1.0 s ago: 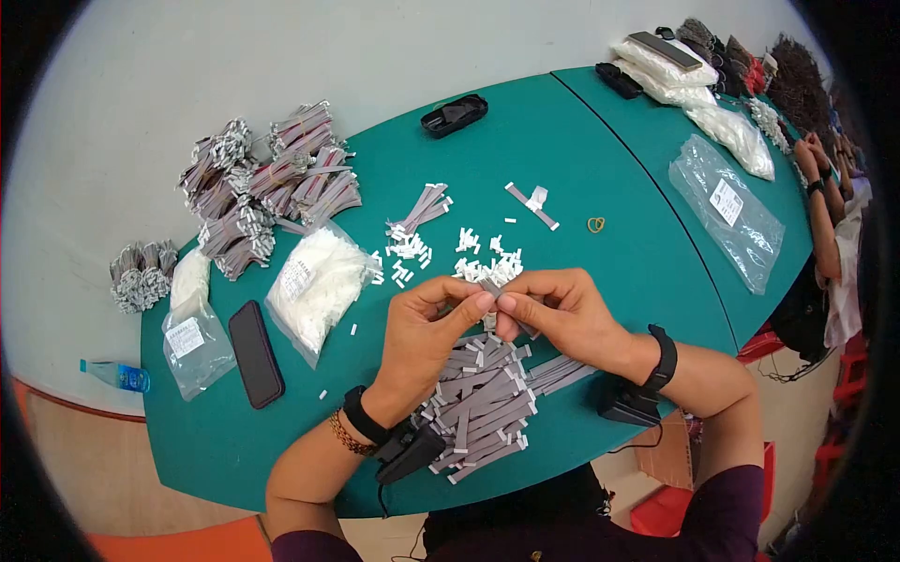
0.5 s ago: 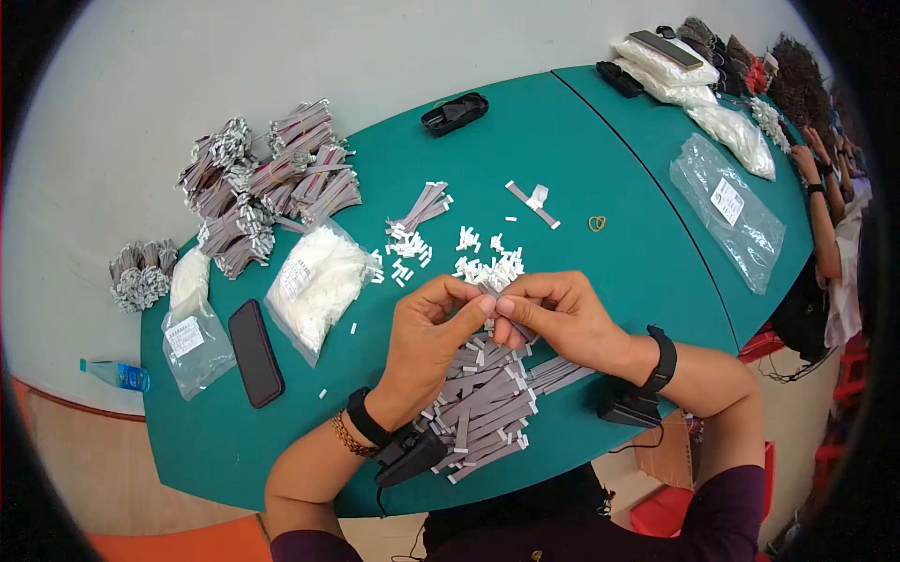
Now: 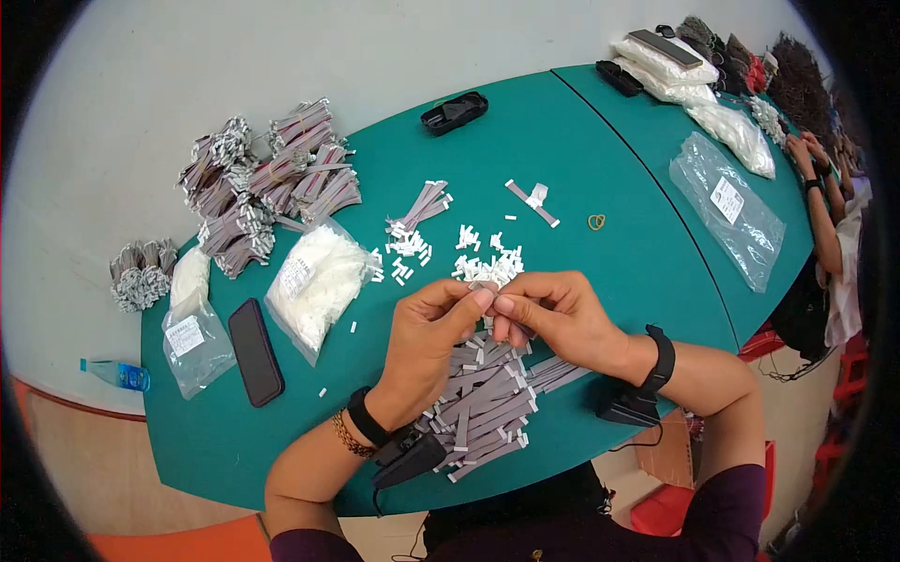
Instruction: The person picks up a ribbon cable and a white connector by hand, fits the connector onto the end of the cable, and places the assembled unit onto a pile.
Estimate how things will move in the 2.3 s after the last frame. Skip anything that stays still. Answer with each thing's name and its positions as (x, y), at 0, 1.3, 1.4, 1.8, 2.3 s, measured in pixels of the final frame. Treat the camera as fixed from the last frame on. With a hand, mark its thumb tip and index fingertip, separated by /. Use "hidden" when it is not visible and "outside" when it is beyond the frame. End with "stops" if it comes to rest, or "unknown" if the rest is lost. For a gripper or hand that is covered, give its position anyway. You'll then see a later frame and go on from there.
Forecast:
left hand: (484, 296)/(490, 294) (484, 293)/(492, 290) (479, 288)/(490, 288) (484, 296)/(490, 289) (459, 284)/(460, 278)
right hand: (503, 301)/(496, 324) (502, 300)/(491, 313) (504, 299)/(495, 312) (500, 302)/(493, 315) (505, 290)/(499, 303)

